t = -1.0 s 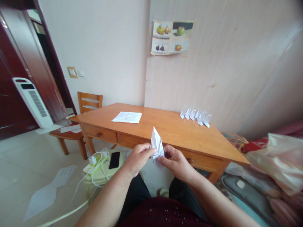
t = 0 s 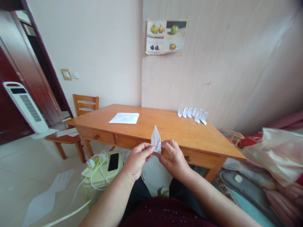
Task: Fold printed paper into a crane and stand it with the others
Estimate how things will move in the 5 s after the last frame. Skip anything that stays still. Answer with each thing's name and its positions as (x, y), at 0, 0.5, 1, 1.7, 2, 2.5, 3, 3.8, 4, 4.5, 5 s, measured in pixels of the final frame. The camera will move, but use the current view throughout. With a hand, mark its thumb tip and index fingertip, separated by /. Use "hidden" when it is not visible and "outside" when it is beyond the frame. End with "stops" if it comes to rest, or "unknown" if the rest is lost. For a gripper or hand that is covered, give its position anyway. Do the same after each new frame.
white folded origami paper: (156, 141) (156, 139) (158, 141) (157, 140) (156, 140) (153, 142) (151, 143) (144, 146) stops
left hand: (155, 147)/(154, 149) (154, 146)/(153, 150) (154, 145)/(151, 145) (156, 149)/(157, 151) (156, 149)/(155, 153) (153, 146)/(153, 149) (149, 151)/(150, 153) (144, 153)/(147, 155) (145, 153)/(148, 157) (144, 153)/(147, 158) (145, 152)/(148, 154)
right hand: (161, 155)/(160, 151) (159, 147)/(158, 157) (159, 148)/(160, 158) (159, 149)/(161, 158) (158, 150)/(160, 157) (155, 150)/(157, 159) (151, 153)/(152, 159) (151, 145)/(152, 141) (148, 144)/(150, 142) (148, 142)/(149, 145) (139, 153)/(137, 152)

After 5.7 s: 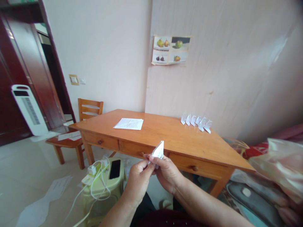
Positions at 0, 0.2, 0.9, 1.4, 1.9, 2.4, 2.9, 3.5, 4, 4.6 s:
right hand: (151, 158)/(148, 157) (152, 157)/(149, 156) (161, 145)/(158, 146) (169, 139)/(160, 143) (154, 155)/(150, 164) (161, 147)/(157, 152) (151, 157)/(149, 160) (155, 154)/(152, 155) stops

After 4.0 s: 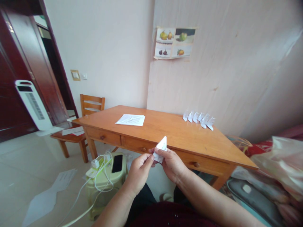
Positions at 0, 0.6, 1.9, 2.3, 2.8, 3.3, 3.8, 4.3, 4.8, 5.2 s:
white folded origami paper: (160, 150) (159, 151) (154, 146) (159, 149) (159, 149) (161, 150) (156, 147) (157, 146) (158, 148) (160, 148)
left hand: (155, 156)/(158, 157) (158, 159)/(160, 161) (154, 156)/(156, 158) (157, 158)/(159, 159) (157, 157)/(159, 159) (158, 158)/(159, 164) (154, 156)/(155, 159) (154, 156)/(156, 157) (154, 157)/(157, 160) (157, 158)/(159, 159)
right hand: (156, 149)/(154, 151) (156, 149)/(153, 152) (158, 148)/(158, 154) (154, 152)/(152, 153) (155, 150)/(153, 150) (164, 139)/(159, 139) (165, 141)/(159, 146) (158, 149)/(155, 153) (166, 139)/(159, 142) (157, 148)/(151, 148)

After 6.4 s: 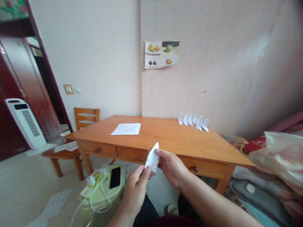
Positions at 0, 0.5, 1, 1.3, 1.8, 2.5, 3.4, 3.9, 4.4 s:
white folded origami paper: (152, 158) (155, 157) (155, 163) (145, 157) (141, 154) (141, 156) (149, 161) (143, 155) (150, 158)
left hand: (151, 167)/(154, 171) (152, 168)/(155, 167) (152, 170)/(155, 178) (142, 167)/(145, 172) (140, 164)/(143, 168) (139, 165)/(142, 168) (145, 171)/(148, 179) (142, 167)/(145, 168) (149, 168)/(151, 172)
right hand: (156, 152)/(152, 157) (150, 163)/(147, 163) (157, 146)/(154, 146) (158, 142)/(152, 146) (141, 156)/(139, 160) (147, 145)/(142, 150) (154, 140)/(151, 140) (143, 165)/(140, 171) (156, 147)/(152, 149)

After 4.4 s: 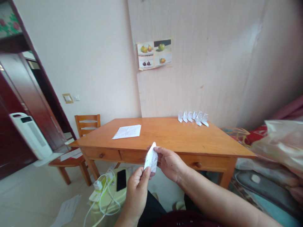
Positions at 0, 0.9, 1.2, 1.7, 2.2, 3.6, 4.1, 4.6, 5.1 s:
right hand: (156, 147)/(152, 149) (152, 152)/(148, 153) (161, 139)/(158, 140) (148, 161)/(146, 170) (159, 143)/(155, 146) (148, 163)/(146, 168) (157, 146)/(155, 149) (148, 162)/(151, 168) (148, 162)/(152, 168)

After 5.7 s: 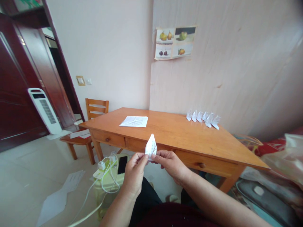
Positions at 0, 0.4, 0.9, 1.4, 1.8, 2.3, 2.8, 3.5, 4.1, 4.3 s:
white folded origami paper: (151, 148) (152, 147) (151, 149) (151, 149) (152, 150) (154, 152) (158, 146) (154, 146) stops
right hand: (152, 155)/(152, 160) (152, 157)/(154, 163) (152, 159)/(154, 166) (153, 155)/(154, 162) (155, 153)/(157, 158) (156, 153)/(159, 159) (159, 149)/(160, 154) (160, 152)/(162, 147) stops

